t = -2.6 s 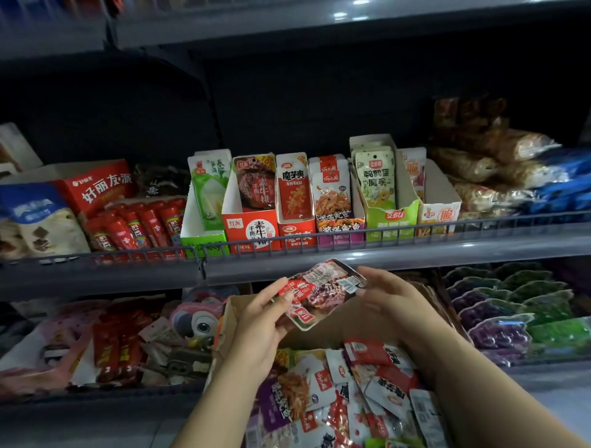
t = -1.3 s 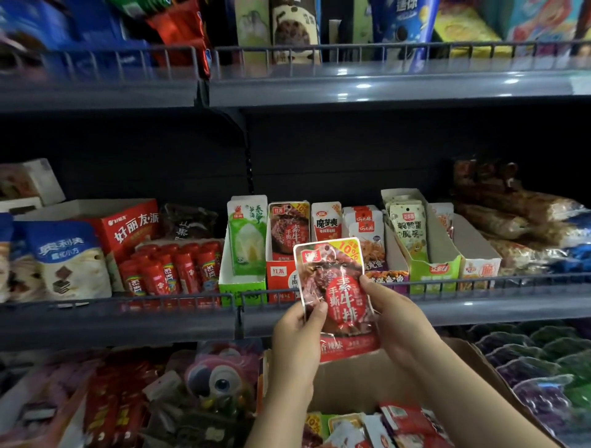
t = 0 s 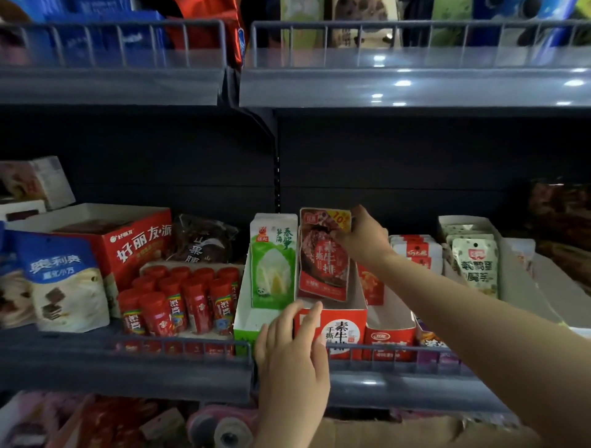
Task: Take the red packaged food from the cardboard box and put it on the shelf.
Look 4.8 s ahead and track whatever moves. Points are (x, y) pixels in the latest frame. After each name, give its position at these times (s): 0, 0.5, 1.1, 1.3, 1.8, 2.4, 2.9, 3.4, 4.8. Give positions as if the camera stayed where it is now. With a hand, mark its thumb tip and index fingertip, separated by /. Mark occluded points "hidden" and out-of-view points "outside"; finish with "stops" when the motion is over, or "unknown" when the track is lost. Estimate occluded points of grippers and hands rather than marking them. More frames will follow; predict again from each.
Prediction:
purple and white squid snack packet: outside outside outside outside outside outside outside outside (490, 302)
left hand: (323, 336)/(326, 304) (319, 345)/(320, 307) (323, 348)/(320, 306) (322, 347)/(319, 305) (359, 394)/(355, 353) outside outside outside (459, 254)/(449, 270)
right hand: (333, 229)/(341, 213) (338, 246)/(333, 218) (341, 239)/(332, 218) (335, 239)/(335, 216) (392, 332)/(392, 307) outside outside outside (518, 350)/(508, 319)

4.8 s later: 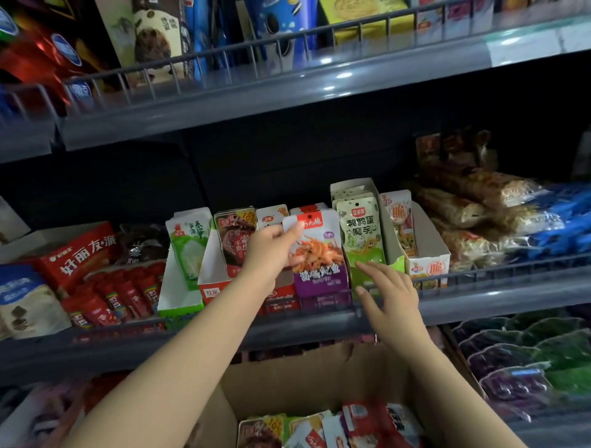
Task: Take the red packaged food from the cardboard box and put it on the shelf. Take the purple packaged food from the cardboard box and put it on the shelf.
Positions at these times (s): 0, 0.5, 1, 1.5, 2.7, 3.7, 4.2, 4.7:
purple and white squid snack packet: hidden hidden hidden hidden outside (290, 429) (301, 413) (325, 377)
left hand: (301, 220)/(300, 234) (306, 214)/(304, 218) (307, 224)/(301, 215) (304, 229)/(298, 217) (292, 429)/(291, 420) (286, 401)/(286, 397) (283, 387)/(291, 383) (296, 367)/(303, 359)
right hand: (358, 285)/(357, 262) (352, 311)/(346, 280) (352, 320)/(345, 280) (351, 320)/(347, 279) (331, 436)/(331, 419) (309, 398)/(312, 384) (284, 415)/(285, 371) (328, 347)/(318, 350)

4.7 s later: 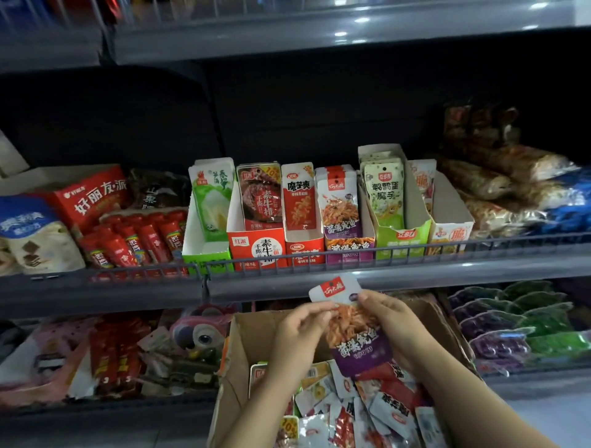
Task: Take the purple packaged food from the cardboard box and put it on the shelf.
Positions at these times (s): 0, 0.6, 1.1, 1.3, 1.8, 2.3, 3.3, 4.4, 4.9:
purple and white squid snack packet: (350, 324) (354, 234) (345, 198) (343, 203) (341, 215) stops
red and white konjac snack packet: (344, 384) (344, 384) (344, 384) (344, 384) (344, 384) (344, 384) (344, 384) (352, 368) (338, 365)
left hand: (329, 312)/(337, 305) (326, 197)/(327, 198) (324, 157)/(324, 160) (324, 166)/(324, 170) (324, 186)/(322, 185) (332, 190)/(331, 187) (327, 369)/(326, 370) (332, 357)/(330, 360) (324, 333)/(326, 334)
right hand: (356, 298)/(344, 301) (371, 214)/(362, 213) (359, 161)/(364, 156) (357, 171)/(361, 163) (353, 188)/(354, 179) (363, 188)/(362, 182) (349, 374)/(349, 371) (350, 369)/(352, 354) (352, 360)/(350, 343)

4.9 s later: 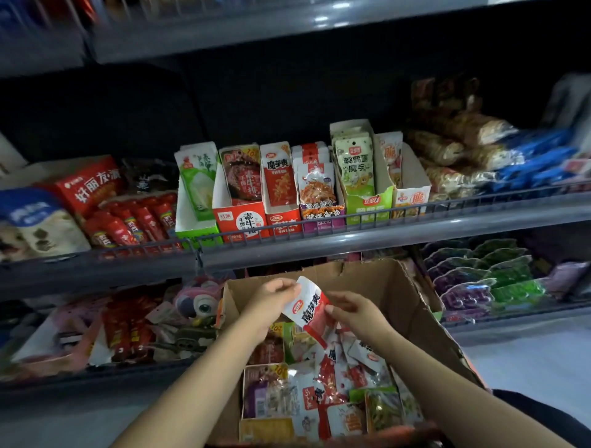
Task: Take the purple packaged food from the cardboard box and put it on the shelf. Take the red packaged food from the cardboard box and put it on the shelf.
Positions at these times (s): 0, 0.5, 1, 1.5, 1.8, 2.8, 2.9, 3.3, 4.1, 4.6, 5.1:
red and white konjac snack packet: (312, 311) (325, 292) (299, 265) (288, 270) (274, 252) (269, 225) (272, 222) (279, 169) (279, 176) stops
left hand: (300, 288)/(303, 289) (300, 266)/(292, 266) (309, 257)/(292, 248) (256, 251)/(277, 239) (246, 241)/(262, 235) (247, 207)/(259, 213) (250, 207)/(259, 212) (265, 236)/(266, 200) (262, 254)/(272, 213) (265, 254)/(271, 214) (268, 253)/(272, 220)
right hand: (325, 308)/(325, 297) (340, 285)/(338, 297) (320, 285)/(316, 276) (306, 280)/(299, 270) (297, 255)/(292, 258) (268, 194)/(276, 211) (272, 190)/(280, 208) (282, 137)/(285, 146) (281, 151)/(277, 151) (284, 146)/(278, 135) (285, 172)/(284, 156)

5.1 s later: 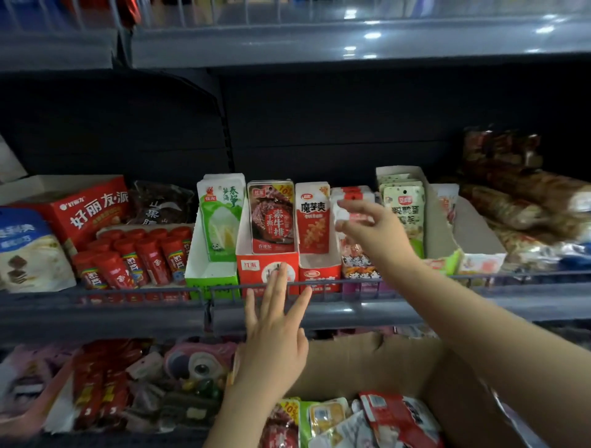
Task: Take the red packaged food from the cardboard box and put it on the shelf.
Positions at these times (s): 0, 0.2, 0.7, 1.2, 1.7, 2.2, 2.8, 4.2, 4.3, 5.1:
dark red vegetarian steak packet: (282, 425) (282, 425) (282, 425) (282, 425) (281, 439) (338, 435) (376, 358) (264, 180) (272, 186) (273, 222)
left hand: (302, 321)/(311, 278) (325, 361)/(331, 318) outside/(338, 436) outside outside (324, 397)/(331, 396) (337, 307)/(341, 304) (247, 147)/(245, 150) (252, 156)/(249, 160) (256, 195)/(266, 182)
right hand: (337, 221)/(337, 201) (358, 286)/(357, 269) outside outside outside (363, 430)/(354, 423) (428, 356)/(416, 355) (305, 234)/(292, 223) (294, 244)/(280, 236) (294, 259)/(280, 250)

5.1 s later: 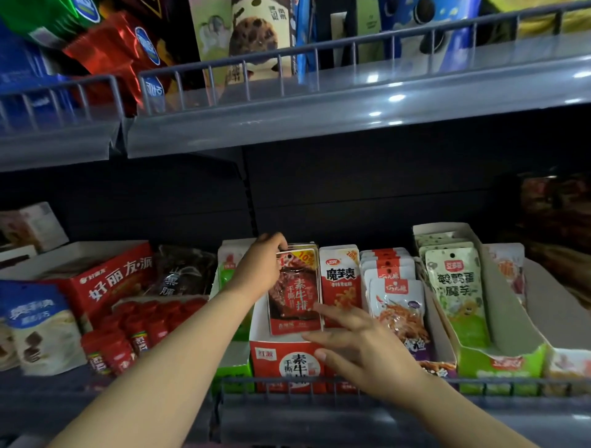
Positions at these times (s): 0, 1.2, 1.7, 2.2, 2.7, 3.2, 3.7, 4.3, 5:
white snack packet with yellow-green picture: outside outside outside outside outside outside outside outside (480, 403)
left hand: (275, 261)/(286, 246) (305, 389)/(305, 351) outside outside outside outside outside outside (436, 363)/(421, 357)
right hand: (315, 350)/(299, 334) outside/(356, 415) outside outside outside outside outside outside outside/(559, 409)

